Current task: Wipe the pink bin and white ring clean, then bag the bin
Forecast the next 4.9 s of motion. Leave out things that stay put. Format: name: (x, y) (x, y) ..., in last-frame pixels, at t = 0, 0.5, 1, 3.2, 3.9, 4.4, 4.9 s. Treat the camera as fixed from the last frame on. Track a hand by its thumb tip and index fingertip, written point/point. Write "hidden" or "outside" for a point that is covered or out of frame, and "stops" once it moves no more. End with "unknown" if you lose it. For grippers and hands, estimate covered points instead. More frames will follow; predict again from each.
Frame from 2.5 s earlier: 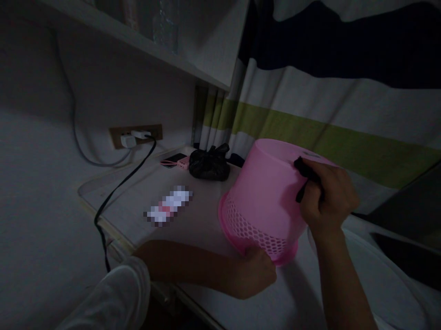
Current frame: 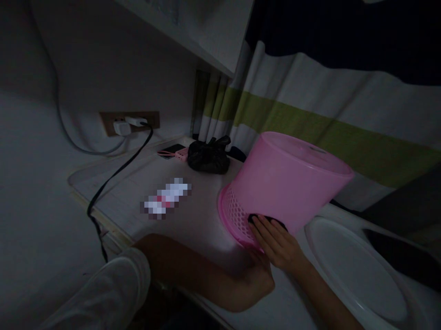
black wiping cloth: (266, 221) (299, 168) (304, 168) (319, 178) (278, 224) (300, 173) (310, 169)
right hand: (265, 240)/(251, 227) (306, 182)/(298, 158) (310, 180)/(303, 158) (327, 191)/(321, 168) (275, 244)/(261, 233) (305, 188)/(297, 170) (320, 183)/(309, 159)

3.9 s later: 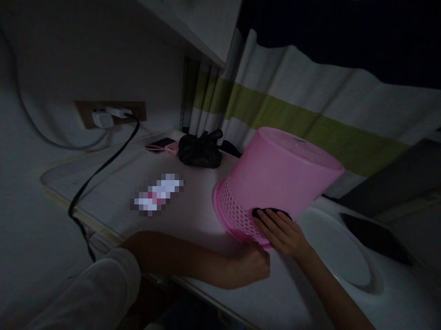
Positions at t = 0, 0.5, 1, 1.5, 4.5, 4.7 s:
black wiping cloth: (270, 214) (292, 164) (302, 161) (297, 168) (284, 156) (293, 152)
left hand: (260, 258)/(256, 255) (260, 254)/(257, 254) (256, 247)/(253, 240) (257, 254)/(253, 238) (254, 250)/(252, 246) (255, 252)/(255, 246)
right hand: (268, 231)/(255, 222) (296, 178)/(290, 161) (310, 173)/(302, 151) (303, 182)/(301, 164) (289, 173)/(280, 157) (303, 164)/(294, 143)

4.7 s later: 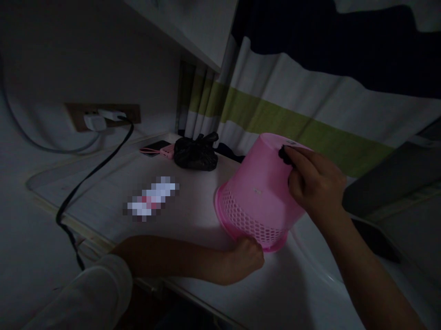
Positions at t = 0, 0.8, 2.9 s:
black wiping cloth: (285, 156) (288, 167) (237, 191)
right hand: (295, 167)/(286, 147) (294, 183)/(288, 164) (232, 202)/(228, 194)

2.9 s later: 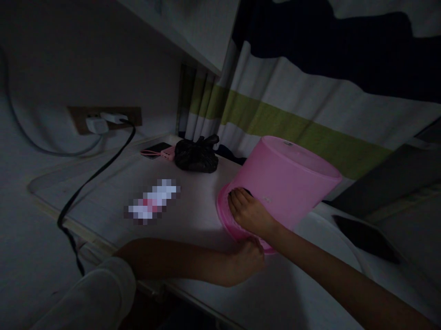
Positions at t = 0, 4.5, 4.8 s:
pink plastic bin: (274, 191) (284, 213) (274, 202)
left hand: (255, 254)/(254, 251) (249, 264)/(248, 260) (252, 262)/(251, 261)

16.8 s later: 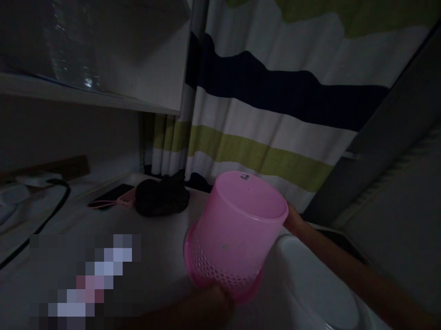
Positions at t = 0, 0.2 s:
black wiping cloth: (271, 203) (283, 228)
right hand: (272, 194)/(263, 196) (284, 219)/(283, 205)

